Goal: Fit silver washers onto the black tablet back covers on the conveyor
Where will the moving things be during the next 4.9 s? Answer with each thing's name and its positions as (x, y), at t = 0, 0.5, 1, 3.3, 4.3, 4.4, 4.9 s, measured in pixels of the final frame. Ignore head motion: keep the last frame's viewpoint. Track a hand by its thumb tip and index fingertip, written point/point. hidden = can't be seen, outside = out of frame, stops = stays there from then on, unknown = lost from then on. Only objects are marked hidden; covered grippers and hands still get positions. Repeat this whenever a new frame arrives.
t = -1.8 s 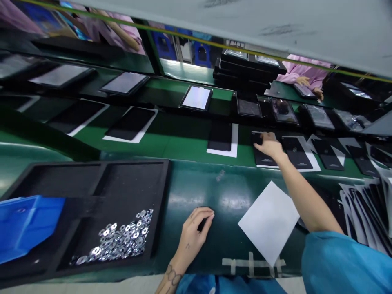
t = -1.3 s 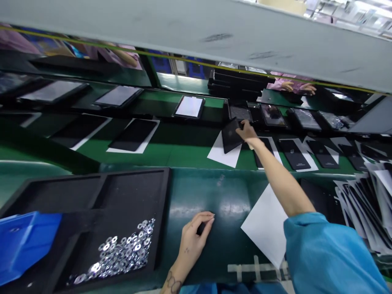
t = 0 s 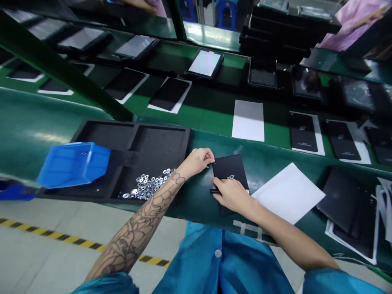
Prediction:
black tablet back cover: (231, 181) (232, 179) (232, 186) hidden (287, 127) stops
black tablet back cover: (344, 200) (344, 200) (344, 200) (344, 200) (363, 205) (366, 206) (258, 191)
white paper sheet: (289, 196) (289, 196) (289, 196) (289, 196) (245, 164) (240, 147) (242, 115)
black pen-like pressing tool: (218, 190) (216, 189) (227, 153) hidden hidden outside (252, 195)
silver washer: (213, 161) (216, 161) hidden hidden (277, 110) stops
left hand: (216, 160)/(213, 161) (214, 162)/(210, 157) (218, 157)/(215, 148) (216, 188)/(212, 188) (239, 191)/(247, 192) (236, 174)/(241, 174) (242, 139)/(244, 139)
right hand: (216, 192)/(215, 187) (215, 192)/(213, 186) (221, 137)/(228, 158) unknown

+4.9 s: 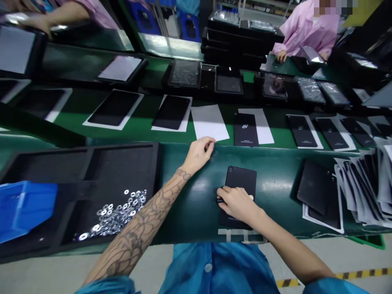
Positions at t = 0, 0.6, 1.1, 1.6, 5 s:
white paper sheet: (209, 123) (254, 129) stops
left hand: (214, 145)/(217, 144) (225, 169)/(232, 167) (225, 165)/(228, 166) (225, 173)/(232, 169) unknown

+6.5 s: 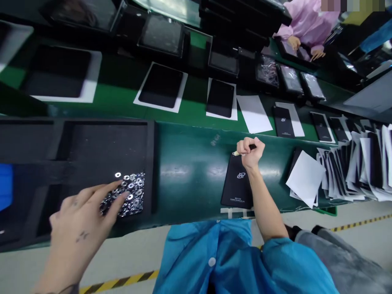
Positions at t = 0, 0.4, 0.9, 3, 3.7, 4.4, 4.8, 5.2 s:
black tablet back cover: (220, 97) (220, 97) (220, 97) (235, 102) (229, 179) (230, 177) (232, 179) (228, 179)
black pen-like pressing tool: (246, 149) (244, 148) (243, 151) (252, 110) (226, 182) (226, 184) (228, 187) (232, 142)
silver washer: hidden hidden (117, 181) (229, 179) (216, 150) (219, 152) hidden hidden
left hand: (122, 190)/(118, 185) (122, 191)/(121, 190) (116, 180)/(117, 181) (228, 180)/(227, 177) (218, 150)/(216, 152) (219, 153)/(216, 148) (221, 153)/(224, 143) (165, 162)/(164, 154)
right hand: (260, 134)/(251, 152) (252, 138)/(246, 153) (253, 141)/(247, 154) (246, 102)/(247, 97) (211, 185)/(206, 176) (212, 184)/(209, 181) (217, 182)/(224, 188) (232, 125)/(234, 144)

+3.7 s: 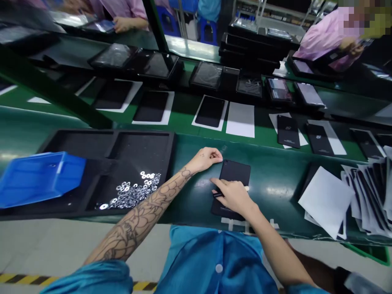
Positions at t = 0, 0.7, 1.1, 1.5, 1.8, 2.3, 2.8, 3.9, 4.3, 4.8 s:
black tablet back cover: (232, 188) (233, 186) (233, 188) (228, 186) (228, 186) (228, 186) (231, 185) (275, 126) stops
black tablet back cover: (210, 111) (210, 111) (210, 111) (210, 111) (210, 111) (210, 111) (210, 111) hidden (247, 155) (213, 182)
black pen-like pressing tool: (229, 192) (229, 193) (229, 195) (233, 151) (230, 155) (231, 153) (263, 217) hidden (267, 159) (212, 193)
silver washer: hidden hidden hidden hidden hidden (150, 166) hidden (209, 191) (202, 171) (201, 148)
left hand: (223, 159)/(221, 161) (226, 163)/(223, 158) (228, 163)/(231, 153) (175, 165)/(176, 159) (149, 179)/(150, 175) (150, 169)/(150, 168) (222, 190)/(225, 192) (206, 193)/(209, 194) (202, 171)/(201, 172) (202, 147)/(200, 148)
right hand: (214, 193)/(211, 183) (215, 191)/(213, 189) (217, 189)/(225, 196) (232, 135)/(236, 153) (223, 142)/(231, 159) (230, 141)/(234, 160) (256, 199)/(255, 190) unknown

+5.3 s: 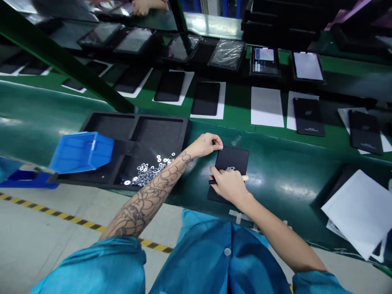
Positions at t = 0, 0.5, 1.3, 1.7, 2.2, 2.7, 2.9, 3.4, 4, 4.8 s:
black tablet back cover: (229, 173) (229, 174) (228, 174) (227, 174) (226, 174) (226, 174) (226, 174) (224, 172) (292, 125) (311, 117)
black tablet back cover: (206, 98) (206, 98) (206, 98) (206, 98) (206, 98) (206, 98) (206, 98) (206, 98) (206, 98) (241, 100)
black pen-like pressing tool: (228, 180) (228, 181) (234, 139) (229, 141) (220, 136) (220, 139) (223, 139) (266, 160) (318, 153) (266, 108)
silver washer: hidden hidden hidden hidden hidden (173, 155) (175, 156) (220, 189) (218, 181) (217, 180)
right hand: (212, 179)/(213, 175) (213, 179)/(213, 175) (241, 115)/(243, 137) (236, 119)/(240, 141) (212, 121)/(226, 141) (212, 126)/(225, 144) (213, 130)/(224, 148) (255, 144)/(248, 150) (305, 136)/(309, 131) (257, 103)/(260, 101)

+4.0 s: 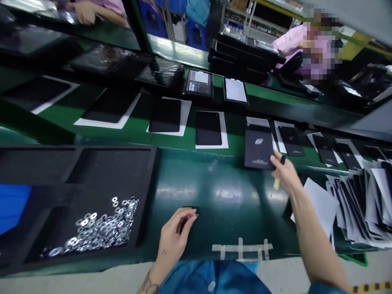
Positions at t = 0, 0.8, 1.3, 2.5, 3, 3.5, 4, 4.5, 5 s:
black tablet back cover: (258, 148) (282, 144) stops
black tablet back cover: (208, 128) (217, 127) (222, 189) (219, 197) (220, 197) (220, 199) stops
black pen-like pressing tool: (280, 169) (236, 130) (219, 206) (211, 208) (212, 208) (211, 209) (217, 173) (202, 165) (205, 169)
silver washer: (196, 213) (195, 213) (189, 198) hidden (202, 173) (202, 174) (203, 175) hidden hidden
left hand: (195, 215)/(196, 212) (193, 215)/(197, 215) (188, 200)/(189, 201) (202, 173)/(208, 164) (203, 176)/(199, 174) (205, 174)/(204, 163) (197, 170)/(196, 164) (134, 202)/(137, 200) (126, 200)/(131, 201)
right hand: (269, 157)/(271, 150) (228, 126)/(230, 124) (206, 212)/(207, 206) (198, 210)/(197, 200) (197, 210)/(197, 201) (196, 211)/(196, 202) (209, 167)/(218, 181) (190, 159)/(206, 172) (192, 161)/(205, 175)

